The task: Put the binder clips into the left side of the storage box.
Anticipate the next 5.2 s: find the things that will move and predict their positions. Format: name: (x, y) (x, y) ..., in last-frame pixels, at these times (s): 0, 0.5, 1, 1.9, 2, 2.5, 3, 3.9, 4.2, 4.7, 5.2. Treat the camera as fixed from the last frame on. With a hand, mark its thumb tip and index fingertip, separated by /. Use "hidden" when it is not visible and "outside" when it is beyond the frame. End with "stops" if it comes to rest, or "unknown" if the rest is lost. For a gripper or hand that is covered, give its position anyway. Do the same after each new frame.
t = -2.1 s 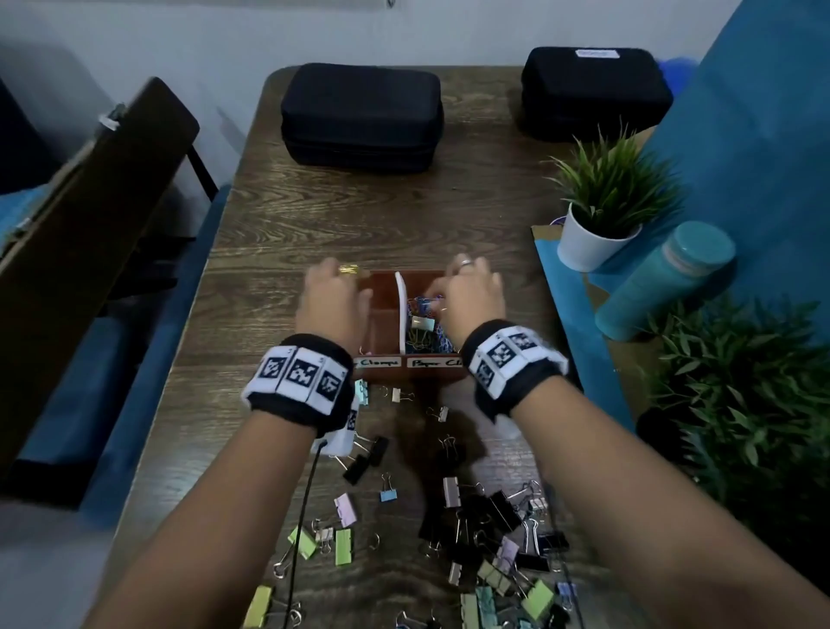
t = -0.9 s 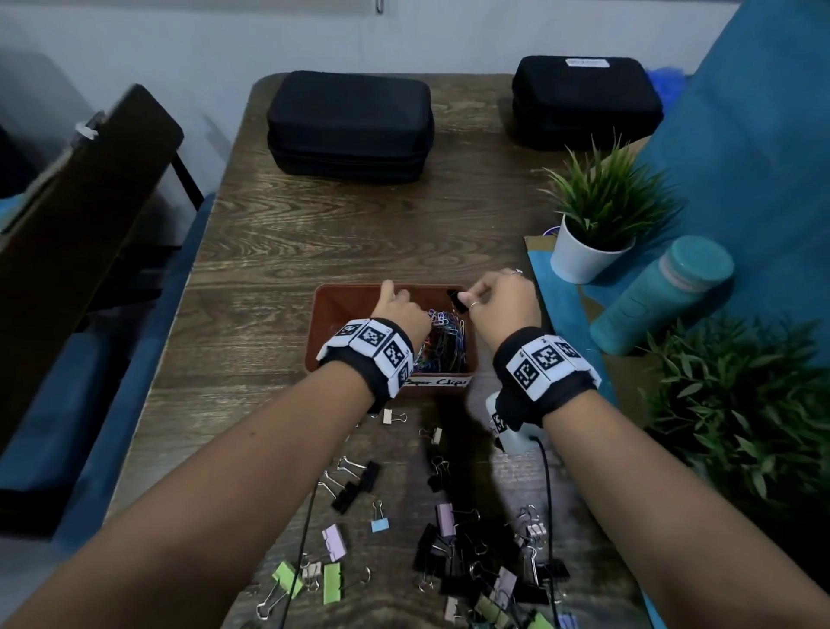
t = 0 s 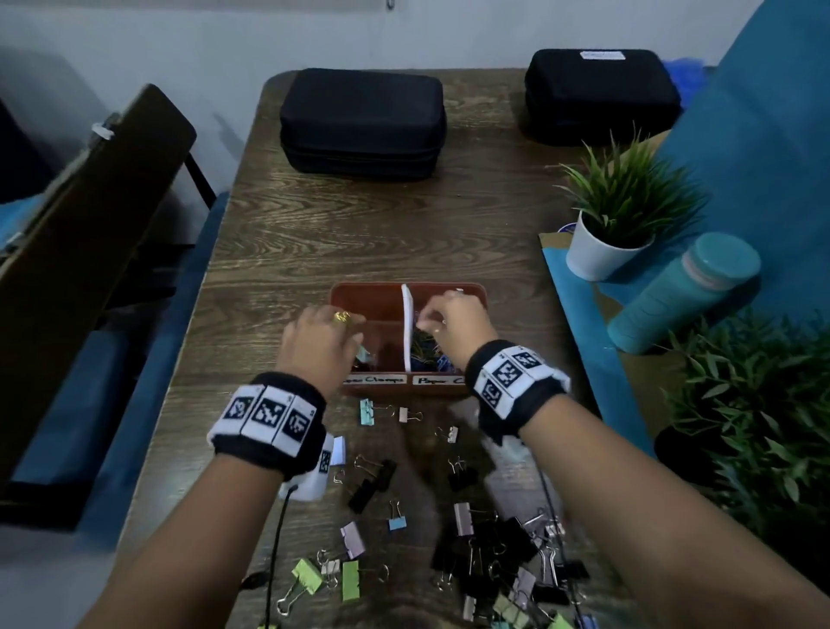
black binder clip: (445, 309) (409, 322) (374, 336) (346, 357) (346, 357) (346, 357) (346, 357) (346, 357) (346, 357) hidden hidden
left hand: (360, 329)/(359, 315) (360, 348)/(358, 354) (329, 355)/(336, 353) (391, 499)/(375, 435) (391, 499)/(373, 437) (389, 493)/(369, 431) (413, 492)/(399, 467) (426, 340)/(422, 313) (415, 545)/(417, 494) (385, 559)/(398, 520) (396, 464)/(398, 446)
right hand: (425, 325)/(421, 326) (425, 352)/(433, 353) (378, 327)/(379, 327) (475, 342)/(469, 349) (472, 343)/(473, 358) (376, 306)/(389, 296) (437, 468)/(476, 404) (516, 439)/(513, 426) (439, 494)/(473, 454) (439, 549)/(440, 501) (460, 525)/(446, 514)

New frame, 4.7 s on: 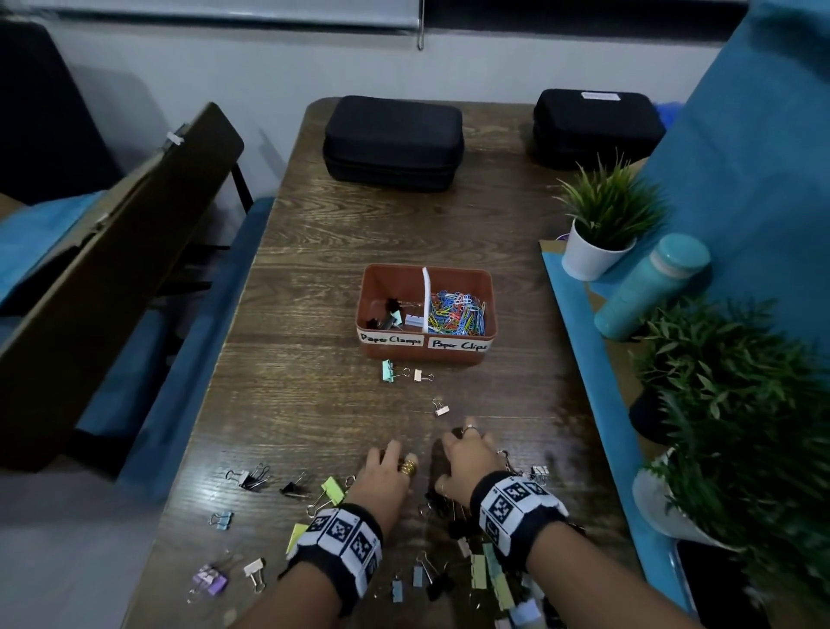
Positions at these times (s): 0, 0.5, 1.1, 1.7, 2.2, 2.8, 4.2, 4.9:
left hand: (399, 483)/(411, 456) (414, 401)/(415, 388) (352, 377)/(349, 367) (390, 538)/(409, 489) (399, 531)/(396, 484) (385, 315)/(383, 335) (409, 514)/(414, 483) (374, 249)/(380, 247)
right hand: (444, 479)/(446, 445) (463, 461)/(451, 454) (368, 282)/(361, 269) (446, 422)/(407, 379) (455, 435)/(444, 423) (392, 312)/(392, 292) (496, 485)/(494, 473) (384, 295)/(390, 271)

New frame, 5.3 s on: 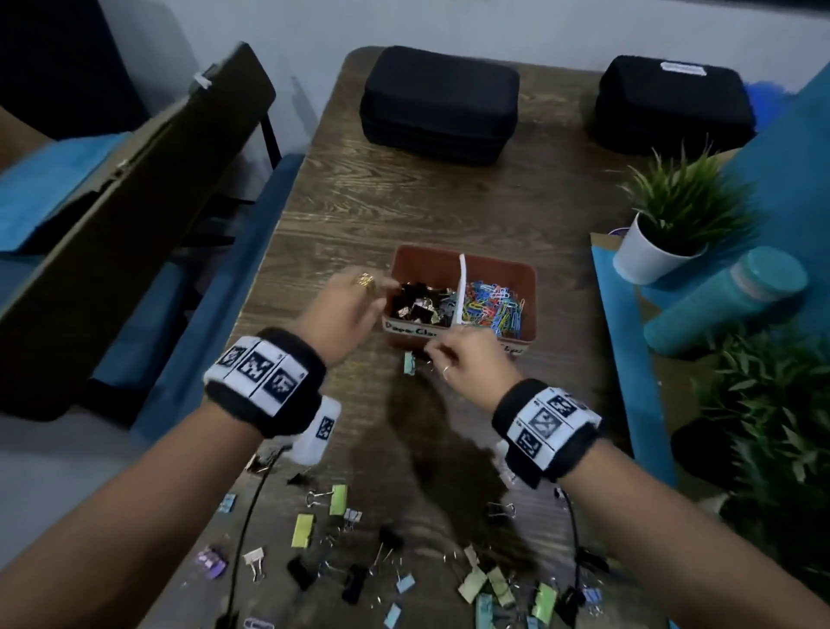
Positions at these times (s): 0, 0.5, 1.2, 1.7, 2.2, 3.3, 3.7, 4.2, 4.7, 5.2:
lime green binder clip: (338, 499) (338, 499) (382, 476) hidden hidden hidden hidden hidden hidden hidden
lime green binder clip: (545, 602) (545, 602) (545, 602) (545, 602) (545, 602) (548, 576) (542, 520) (536, 450) (466, 362) (413, 297)
left hand: (381, 299)/(394, 285) (376, 546)/(358, 469) (390, 484)/(385, 461) (433, 297)/(431, 285) (364, 453)/(376, 439) (388, 584)/(384, 551) (383, 569)/(384, 544) (381, 544)/(382, 526) (417, 275)/(401, 272) (473, 559)/(479, 500)
right hand: (438, 347)/(427, 346) (459, 415)/(434, 387) (491, 532)/(475, 505) (480, 453)/(479, 437) (418, 312)/(424, 278) (521, 618)/(513, 555) (543, 572)/(514, 533) (531, 466)/(517, 462) (443, 294)/(447, 274) (546, 580)/(541, 540)

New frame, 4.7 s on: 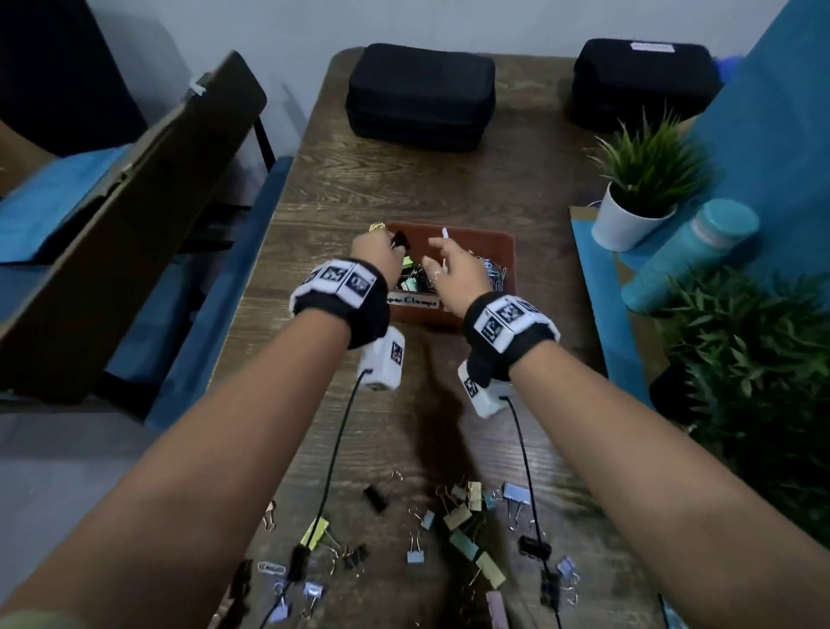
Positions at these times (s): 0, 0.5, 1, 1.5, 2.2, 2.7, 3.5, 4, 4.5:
lime green binder clip: (451, 323) (402, 270) (402, 270) (402, 270) (402, 270) (402, 270) (402, 270) hidden hidden
left hand: (400, 243)/(387, 243) (462, 491)/(467, 442) outside/(444, 541) (454, 545)/(463, 500) (436, 512)/(438, 488) (413, 356)/(416, 344) (293, 481)/(288, 464) outside/(291, 510) (310, 573)/(281, 556)
right hand: (425, 259)/(429, 242) (534, 514)/(529, 481) (522, 574)/(536, 495) (499, 520)/(492, 488) (502, 514)/(496, 506) (486, 510)/(484, 497) (397, 252)/(398, 242) (338, 567)/(327, 455) (350, 551)/(320, 516)

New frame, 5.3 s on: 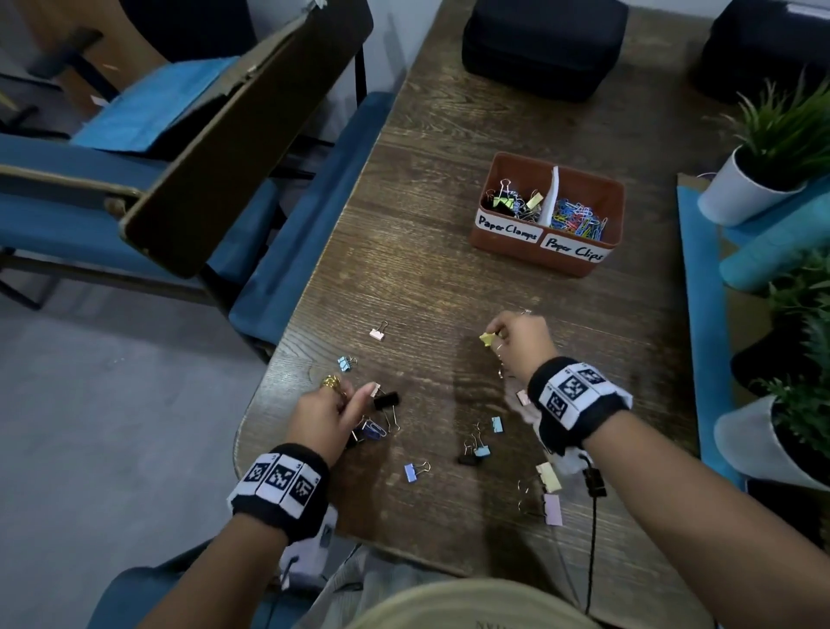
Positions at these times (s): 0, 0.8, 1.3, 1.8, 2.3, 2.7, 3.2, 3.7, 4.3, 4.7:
large pink binder clip: (552, 508) (552, 508) (552, 508) hidden hidden hidden hidden (531, 171) hidden hidden
pale yellow binder clip: (549, 476) (549, 476) (549, 476) (548, 435) (547, 401) (533, 389) hidden hidden hidden hidden
large teal binder clip: (550, 444) (550, 444) (550, 444) (556, 423) (560, 411) (563, 401) (567, 388) (544, 170) hidden hidden
left hand: (369, 387)/(351, 408) (553, 153)/(526, 165) (555, 408)/(571, 374) (492, 501)/(519, 423) (498, 429)/(491, 400) (505, 417)/(492, 393) (560, 186)/(538, 177) (467, 243)/(464, 227) (386, 356)/(388, 317) (367, 361)/(365, 350)
right hand: (494, 336)/(488, 333) (587, 321)/(578, 316) (544, 543)/(589, 428) (518, 467)/(526, 421) (538, 429)/(537, 410) (541, 421)/(528, 399) (549, 397)/(552, 377) (539, 181)/(532, 160) (509, 372)/(486, 357) (517, 431)/(494, 411)

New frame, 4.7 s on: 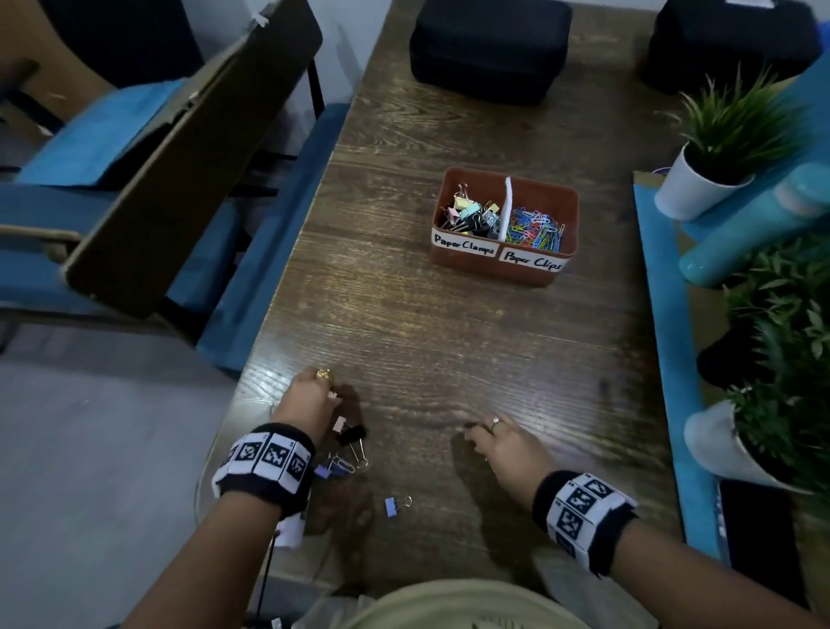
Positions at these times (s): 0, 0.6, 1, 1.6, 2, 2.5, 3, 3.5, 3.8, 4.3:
small periwinkle binder clip: (390, 507) (390, 507) (390, 507) (390, 507) (390, 507) (390, 507) (390, 507) (390, 507) (391, 512) (421, 442)
black binder clip: (351, 434) (351, 434) (351, 434) (344, 425) (358, 425) (377, 425) (399, 424) hidden hidden hidden
small pale pink binder clip: (340, 424) (340, 424) (340, 424) (337, 417) (350, 415) (368, 413) (389, 410) hidden hidden hidden
left hand: (330, 395)/(328, 382) (308, 441)/(291, 441) (324, 467)/(311, 468) (324, 449)/(306, 441) (317, 445)/(306, 423) (276, 448)/(285, 446) (251, 458)/(237, 494) (289, 474)/(271, 479) (298, 425)/(285, 428) (332, 407)/(314, 396)
right hand: (489, 453)/(464, 433) (444, 453)/(425, 445) (422, 434)/(389, 429) (335, 429)/(334, 402) (371, 406)/(352, 395) (384, 405)/(373, 394) (393, 406)/(387, 406) (371, 469)/(386, 470) (390, 521)/(388, 490) (415, 449)/(425, 438)

